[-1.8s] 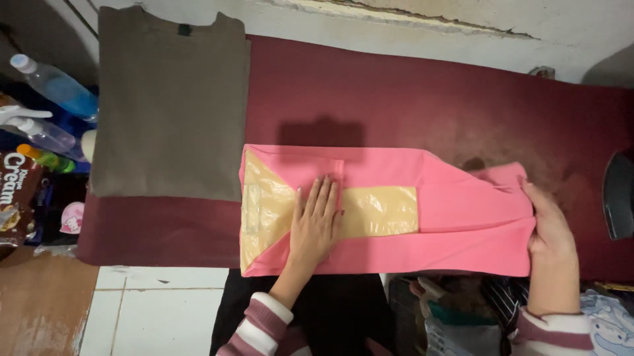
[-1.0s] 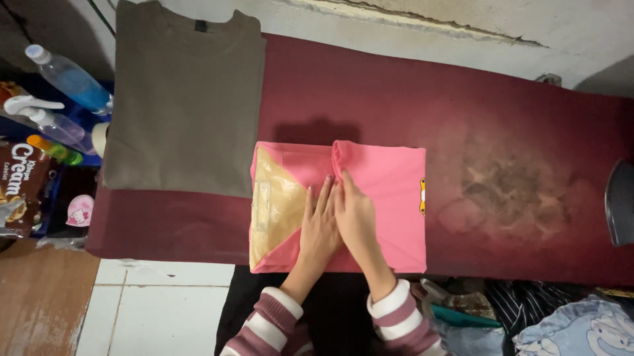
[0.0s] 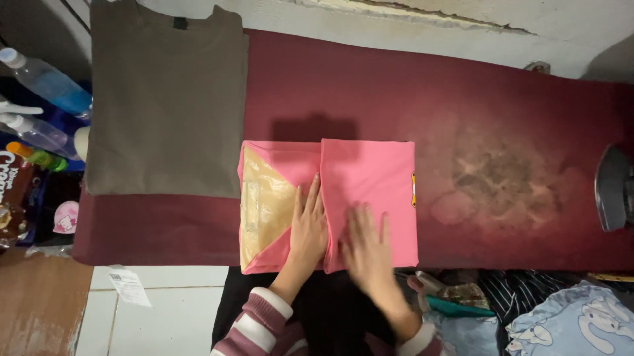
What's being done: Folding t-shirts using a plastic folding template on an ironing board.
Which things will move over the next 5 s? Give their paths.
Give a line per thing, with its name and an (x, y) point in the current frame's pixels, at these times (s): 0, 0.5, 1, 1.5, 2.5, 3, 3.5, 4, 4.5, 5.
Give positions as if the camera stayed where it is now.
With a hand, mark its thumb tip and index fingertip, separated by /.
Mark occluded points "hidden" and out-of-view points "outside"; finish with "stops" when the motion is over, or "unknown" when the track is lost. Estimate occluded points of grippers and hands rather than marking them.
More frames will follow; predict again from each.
pink printed t-shirt: (337, 206) (335, 213) (336, 212) (348, 208) (398, 220) (397, 219) (398, 216) (365, 271) (402, 216) (406, 216)
yellow plastic folding template: (267, 208) (267, 208) (267, 208) (267, 208) (341, 220) (302, 229) (130, 238) (400, 183) (517, 163) (517, 163)
left hand: (332, 216)/(331, 186) (305, 187)/(311, 172) (323, 150)/(317, 148) (316, 147)/(314, 144) (320, 225)/(306, 221) (232, 245)/(225, 236) outside/(5, 289) (278, 206)/(286, 190) (389, 161)/(357, 147) (374, 172)/(373, 146)
right hand: (344, 241)/(352, 209) (422, 195)/(417, 180) (408, 147)/(410, 144) (319, 182)/(330, 158) (405, 200)/(417, 175) (404, 200)/(416, 175) (380, 211)/(396, 183) (472, 239)/(458, 220) (360, 298)/(380, 234) (414, 283)/(397, 258)

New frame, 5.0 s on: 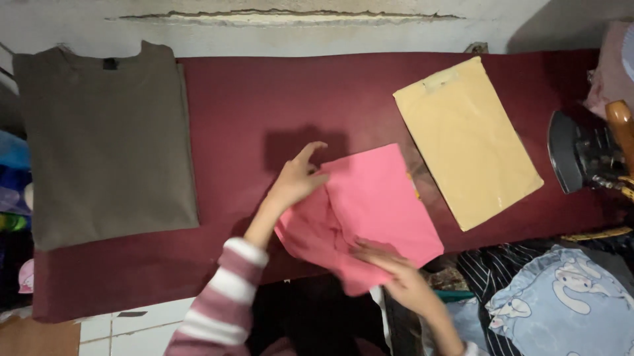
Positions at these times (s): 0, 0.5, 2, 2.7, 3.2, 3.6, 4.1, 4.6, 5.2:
pink printed t-shirt: (359, 213) (330, 227) (302, 195) (304, 182) (302, 181) (304, 177) (309, 181) (301, 179) (300, 174)
left hand: (326, 175)/(323, 151) (227, 193)/(244, 173) (251, 131)/(249, 115) (245, 249)/(240, 251) (326, 252)/(320, 221) (357, 259)/(355, 223) (245, 121)/(240, 126) (274, 135)/(249, 110) (285, 186)/(265, 164)
right hand: (380, 277)/(360, 255) (403, 175)/(398, 155) (358, 242)/(371, 253) (361, 237)/(371, 241) (379, 154)/(379, 157) (357, 100)/(360, 103) (361, 100)/(363, 108) (315, 142)/(333, 119) (301, 184)/(313, 158)

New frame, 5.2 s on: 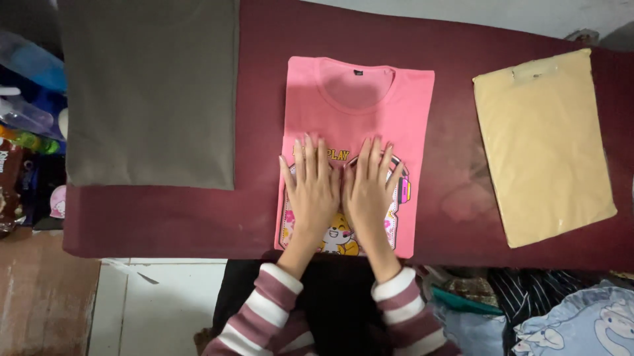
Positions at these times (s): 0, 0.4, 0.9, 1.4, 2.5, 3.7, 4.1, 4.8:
left hand: (333, 167)/(316, 139) (321, 194)/(298, 167) (304, 219)/(284, 192) (288, 234)/(273, 207) (289, 236)/(275, 209) (341, 248)/(356, 252) (322, 240)/(330, 236) (343, 235)/(347, 230)
right hand: (351, 166)/(370, 139) (351, 206)/(370, 179) (370, 233)/(392, 206) (380, 250)/(402, 223) (380, 257)/(405, 234) (377, 258)/(406, 234) (369, 270)/(404, 235) (382, 270)/(407, 232)

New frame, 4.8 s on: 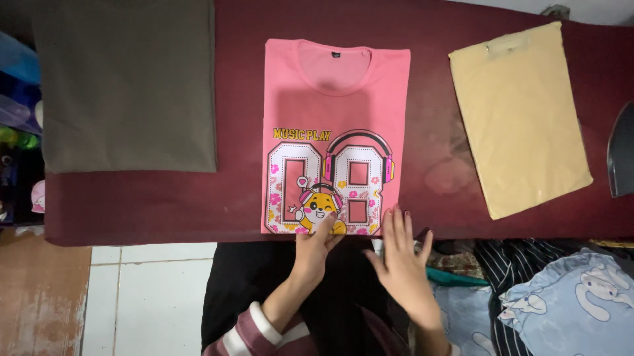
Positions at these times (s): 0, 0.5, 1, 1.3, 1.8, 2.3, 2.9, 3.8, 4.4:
pink printed t-shirt: (334, 138) (337, 144) (333, 141) (335, 146) (341, 146) (334, 174) (129, 14) (155, 77) (136, 73)
left hand: (330, 218)/(333, 213) (339, 246)/(341, 253) (320, 193)/(307, 163) (321, 197)/(308, 165) (287, 176)/(266, 179) (270, 207)/(273, 193) outside (91, 149)/(87, 136) (146, 145)/(111, 118)
right hand: (368, 250)/(392, 212) (413, 224)/(428, 201) (331, 195)/(339, 166) (335, 200)/(343, 170) (388, 191)/(411, 186) (408, 201)/(394, 190) outside (222, 143)/(219, 149) (185, 168)/(184, 133)

